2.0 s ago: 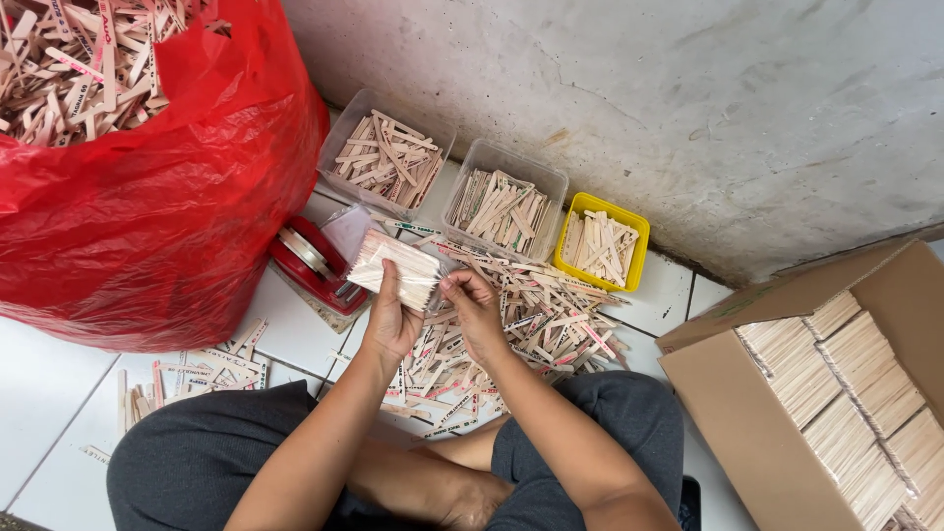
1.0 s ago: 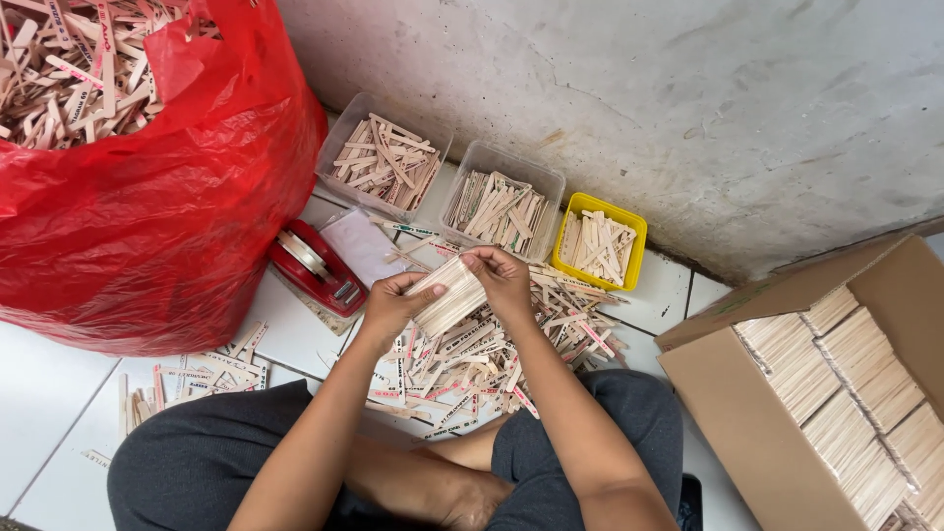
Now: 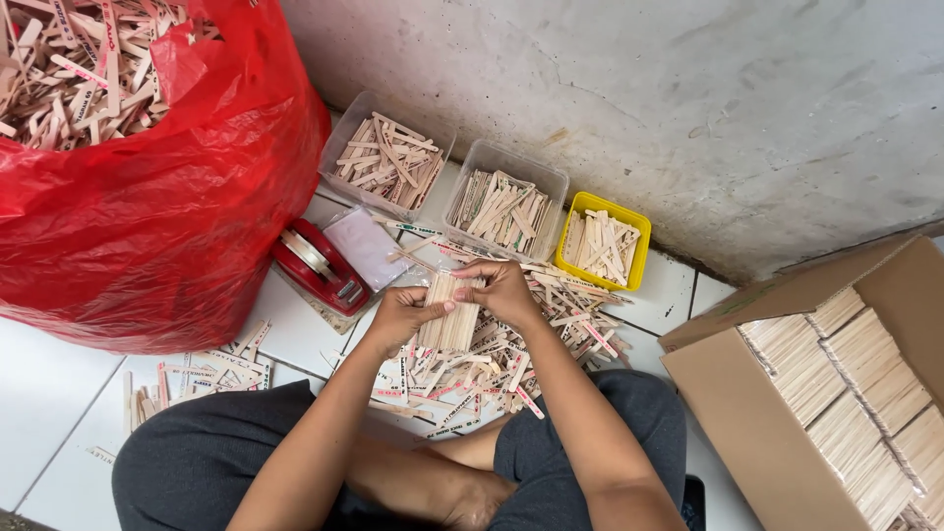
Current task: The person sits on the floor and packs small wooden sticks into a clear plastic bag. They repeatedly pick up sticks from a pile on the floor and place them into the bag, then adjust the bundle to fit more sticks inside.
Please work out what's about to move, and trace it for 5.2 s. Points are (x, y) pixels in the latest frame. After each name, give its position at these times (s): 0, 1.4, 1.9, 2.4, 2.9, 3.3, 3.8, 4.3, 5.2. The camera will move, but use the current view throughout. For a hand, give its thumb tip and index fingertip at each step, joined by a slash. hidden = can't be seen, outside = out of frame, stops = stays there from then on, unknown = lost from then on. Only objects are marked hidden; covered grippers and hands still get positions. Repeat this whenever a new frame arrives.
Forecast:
clear plastic bag of wooden sticks: (450, 310) (443, 300) (440, 292) (453, 260) (374, 267) (370, 264) (364, 265) (382, 270) (398, 267)
flat wooden stick: hidden hidden hidden hidden hidden (440, 277) (427, 300) (421, 298) (434, 293)
left hand: (454, 303)/(450, 298) (459, 301)/(448, 287) (446, 285)/(440, 281) (442, 277)/(436, 272) (374, 248)/(365, 247) (378, 245)/(366, 245) (370, 253)/(354, 256) (393, 260)/(375, 261) (425, 267)/(410, 261)
right hand: (450, 299)/(454, 275) (454, 284)/(468, 271) (450, 291)/(458, 273) (453, 273)/(487, 256) (459, 346)/(458, 340) (457, 295)/(454, 288) (437, 313)/(440, 307) (436, 313)/(438, 315) (443, 306)/(440, 303)

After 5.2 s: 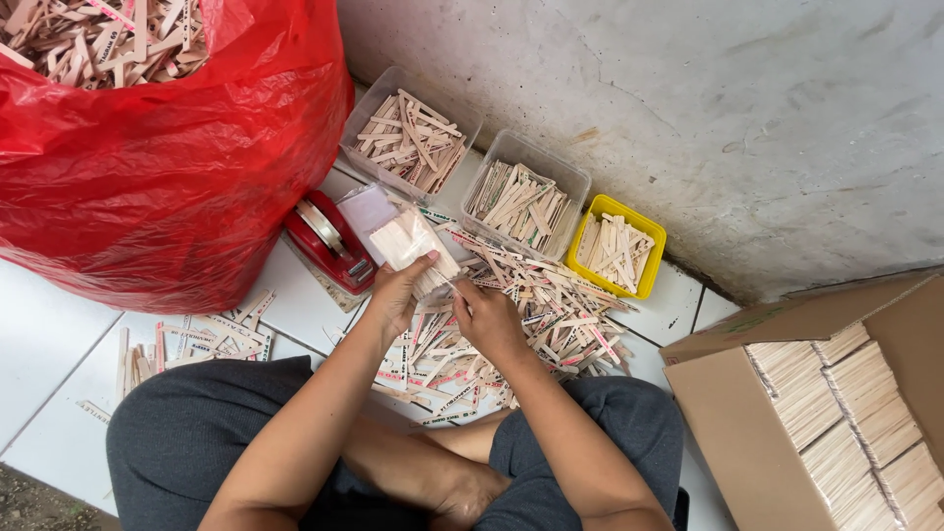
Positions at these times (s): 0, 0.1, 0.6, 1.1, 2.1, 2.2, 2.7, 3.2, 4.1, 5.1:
clear plastic bag of wooden sticks: (415, 251) (410, 254) (391, 251) (412, 256) (425, 259) (423, 255) (388, 248) (389, 247) (391, 246) (397, 242)
flat wooden stick: (448, 282) (445, 285) (432, 282) (443, 284) hidden hidden (429, 291) (427, 286) (427, 287) (436, 279)
left hand: (442, 254)/(426, 246) (439, 256)/(423, 251) (419, 245)/(402, 241) (443, 256)/(429, 251) (443, 257)/(429, 257) (444, 255)/(430, 254) (413, 240)/(400, 240) (416, 238)/(401, 238) (416, 238)/(393, 233) (433, 252)/(412, 244)
right hand: (456, 296)/(454, 293) (454, 300)/(452, 298) (452, 303)/(448, 301) (449, 299)/(448, 296) (448, 286)/(469, 294) (446, 288)/(472, 285) (438, 301)/(431, 289) (437, 298)/(432, 290) (439, 303)/(434, 290) (449, 295)/(446, 285)

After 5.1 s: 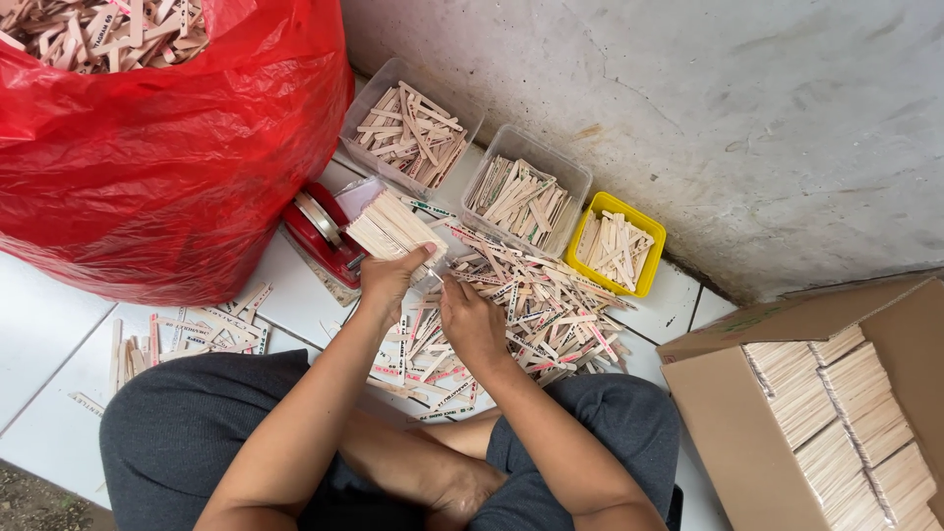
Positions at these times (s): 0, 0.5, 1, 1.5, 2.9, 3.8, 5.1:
clear plastic bag of wooden sticks: (395, 236) (395, 234) (395, 233) (394, 232) (398, 237) (406, 238) (418, 243)
left hand: (432, 247)/(411, 238) (436, 248)/(415, 234) (435, 246)/(413, 230) (433, 244)/(410, 229) (441, 247)/(415, 233) (441, 253)/(420, 241) (455, 259)/(437, 248)

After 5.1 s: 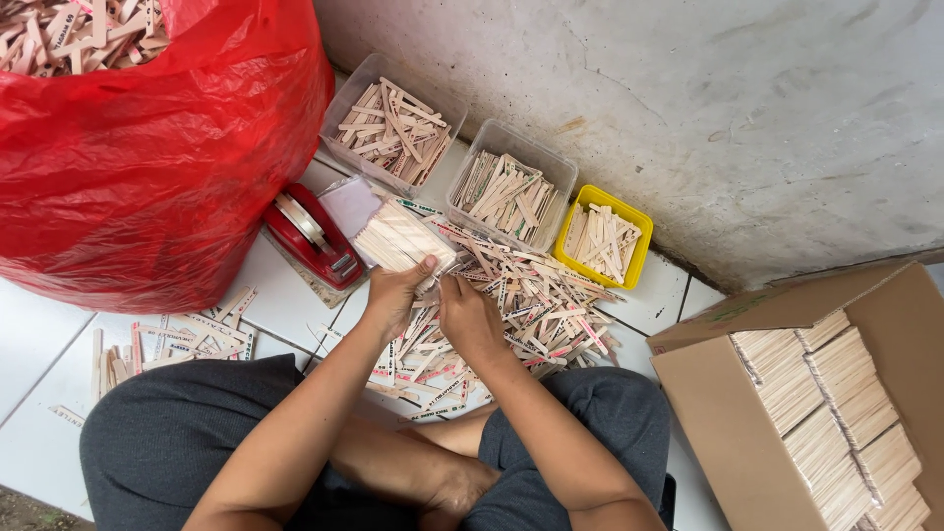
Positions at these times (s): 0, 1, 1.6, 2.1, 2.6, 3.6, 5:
clear plastic bag of wooden sticks: (404, 243) (423, 259) (389, 244) (380, 234) (378, 239) (375, 238) (392, 234)
left hand: (442, 259)/(423, 248) (456, 284)/(439, 272) (395, 237)/(381, 244) (389, 245)/(371, 242) (409, 240)/(388, 237) (412, 237)/(386, 230) (430, 257)/(402, 240)
right hand: (447, 293)/(446, 283) (431, 312)/(459, 248) (438, 317)/(436, 293) (444, 294)/(442, 288) (428, 294)/(426, 284) (429, 296)/(425, 287) (447, 288)/(438, 283)

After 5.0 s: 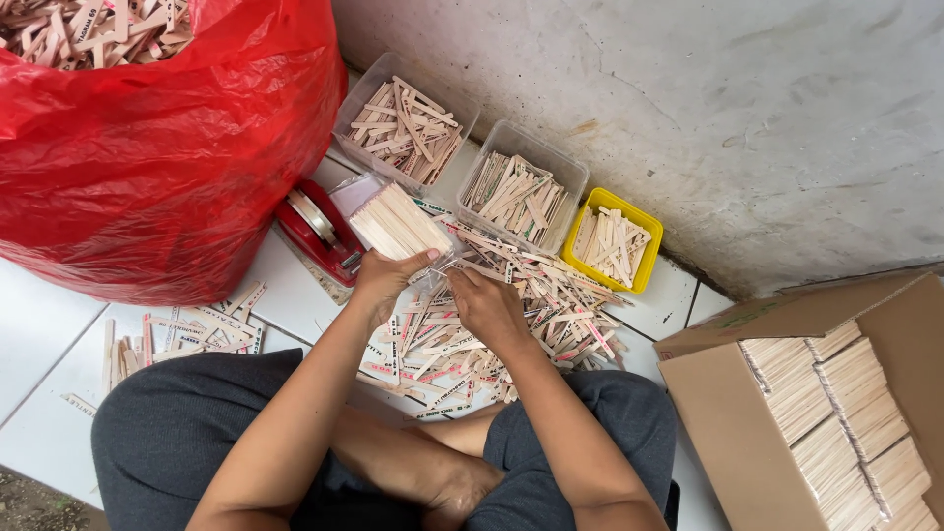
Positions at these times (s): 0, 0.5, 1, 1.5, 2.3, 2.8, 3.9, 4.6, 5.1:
left hand: (438, 252)/(411, 235) (434, 242)/(411, 230) (431, 243)/(405, 230) (430, 240)/(410, 230) (445, 248)/(422, 236) (437, 248)/(420, 237) (447, 253)/(432, 246) (432, 261)/(423, 249) (433, 252)/(421, 237)
right hand: (455, 283)/(447, 278) (442, 288)/(438, 279) (442, 285)/(440, 276) (445, 284)/(441, 278) (439, 273)/(453, 303) (441, 275)/(458, 301) stops

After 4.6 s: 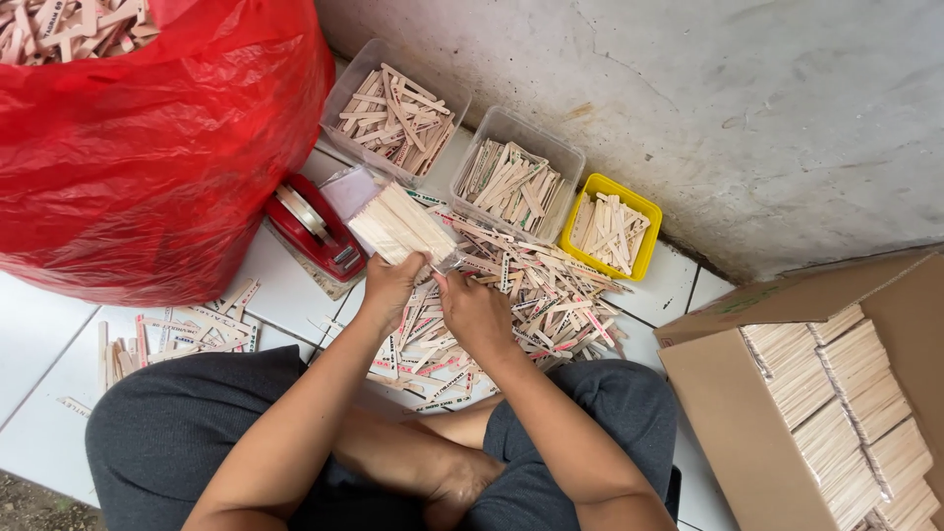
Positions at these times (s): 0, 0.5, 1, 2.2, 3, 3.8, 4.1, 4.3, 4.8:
flat wooden stick with pink print: (435, 271) (439, 274) (444, 274) (459, 262) (441, 269) (450, 265) (459, 258) (446, 267) (440, 266)
left hand: (427, 255)/(418, 242) (428, 245)/(415, 230) (439, 255)/(422, 233) (455, 271)/(432, 249) (433, 255)/(410, 239) stops
right hand: (437, 281)/(455, 296) (440, 277)/(457, 294) (443, 278)/(460, 293) (454, 261)/(467, 275) (449, 274)/(440, 294) (457, 266)/(450, 289) (465, 258)/(457, 280) (449, 274)/(446, 292) (443, 277)/(454, 286)

